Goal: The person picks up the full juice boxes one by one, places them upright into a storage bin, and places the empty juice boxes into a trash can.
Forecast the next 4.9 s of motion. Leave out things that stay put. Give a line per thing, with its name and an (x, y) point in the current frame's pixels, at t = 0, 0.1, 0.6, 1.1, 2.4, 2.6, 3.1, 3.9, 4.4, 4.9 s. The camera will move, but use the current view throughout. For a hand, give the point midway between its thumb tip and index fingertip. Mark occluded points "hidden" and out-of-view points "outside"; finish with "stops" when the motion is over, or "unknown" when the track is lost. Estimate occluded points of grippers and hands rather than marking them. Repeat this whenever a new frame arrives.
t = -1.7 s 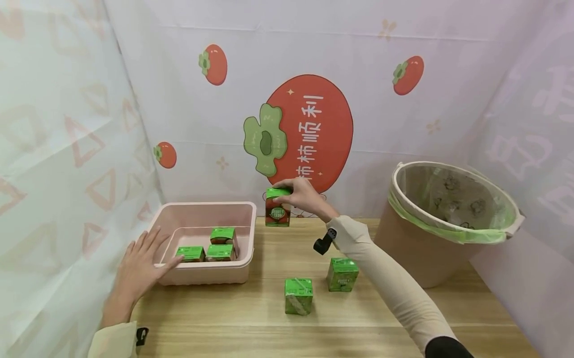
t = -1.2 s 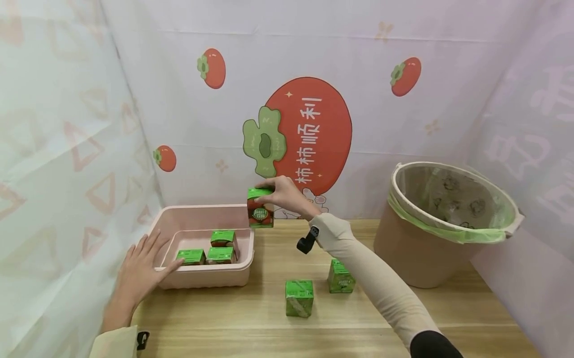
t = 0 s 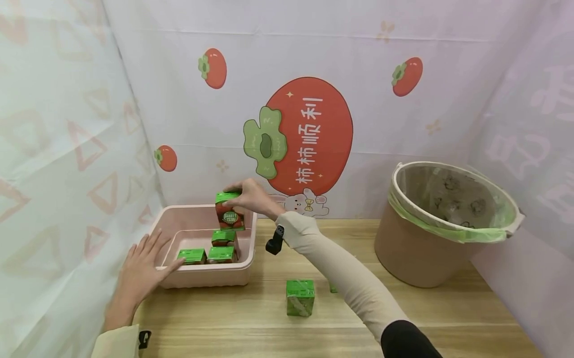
red juice box with green top: (230, 211) (226, 211) (213, 215) (201, 221) (193, 230) (195, 231) (196, 236) (197, 240) stops
right hand: (221, 201) (217, 200) (202, 205) (191, 212) (182, 221) (184, 223) (190, 232) (193, 238) (192, 241) (192, 236)

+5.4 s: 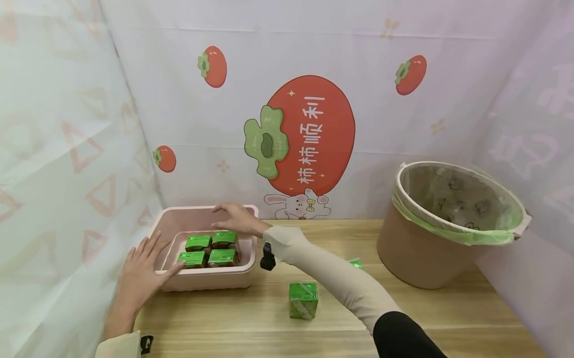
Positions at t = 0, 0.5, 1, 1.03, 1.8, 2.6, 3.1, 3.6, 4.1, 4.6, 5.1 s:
left hand: (175, 252) (175, 252) (175, 252) (175, 252) (175, 252) (175, 252) (175, 252) (176, 252) (176, 252) (177, 249) (226, 259)
right hand: (210, 220) (233, 215) (269, 206) (272, 206) (349, 194) (424, 198) (451, 202) (480, 207) (498, 212) stops

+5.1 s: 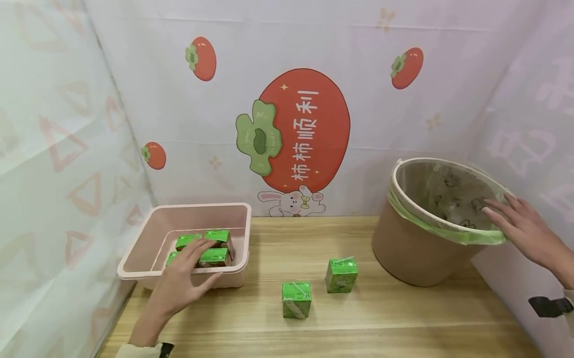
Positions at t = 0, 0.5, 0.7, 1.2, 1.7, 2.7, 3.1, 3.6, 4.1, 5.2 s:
green juice box: (296, 300) (296, 300) (296, 300) (297, 300) (302, 296) (351, 246) (396, 222) (434, 190) (458, 174) hidden
left hand: (217, 260) (271, 287) (289, 300) (305, 299) (307, 296) (357, 242) (404, 215) (442, 177) (469, 158) (442, 174)

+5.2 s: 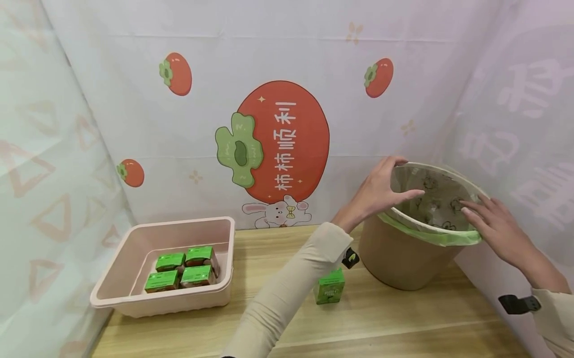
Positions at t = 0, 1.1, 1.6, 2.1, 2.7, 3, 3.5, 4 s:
green juice box with straw: (330, 286) (330, 286) (330, 286) (330, 286) (329, 284) (330, 284) (331, 272) (338, 248)
left hand: (418, 177) (360, 238) (347, 259) (345, 274) (339, 279) (339, 280) (339, 266) (348, 240)

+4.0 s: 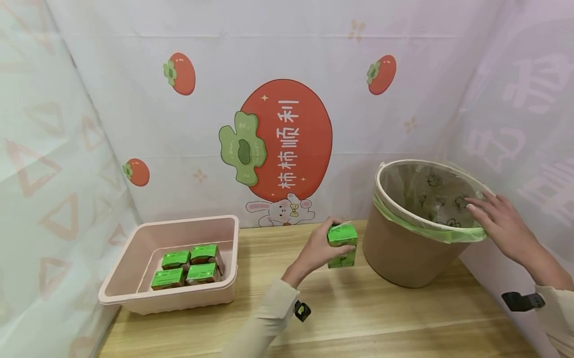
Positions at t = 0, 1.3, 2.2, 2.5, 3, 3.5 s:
green juice box with straw: (342, 246) (393, 186) (423, 198) hidden hidden hidden
left hand: (352, 238) (405, 172) (442, 163) (437, 163) (413, 170) (365, 183)
right hand: (473, 206) (475, 206) (476, 206) (474, 206) (474, 208) (457, 207)

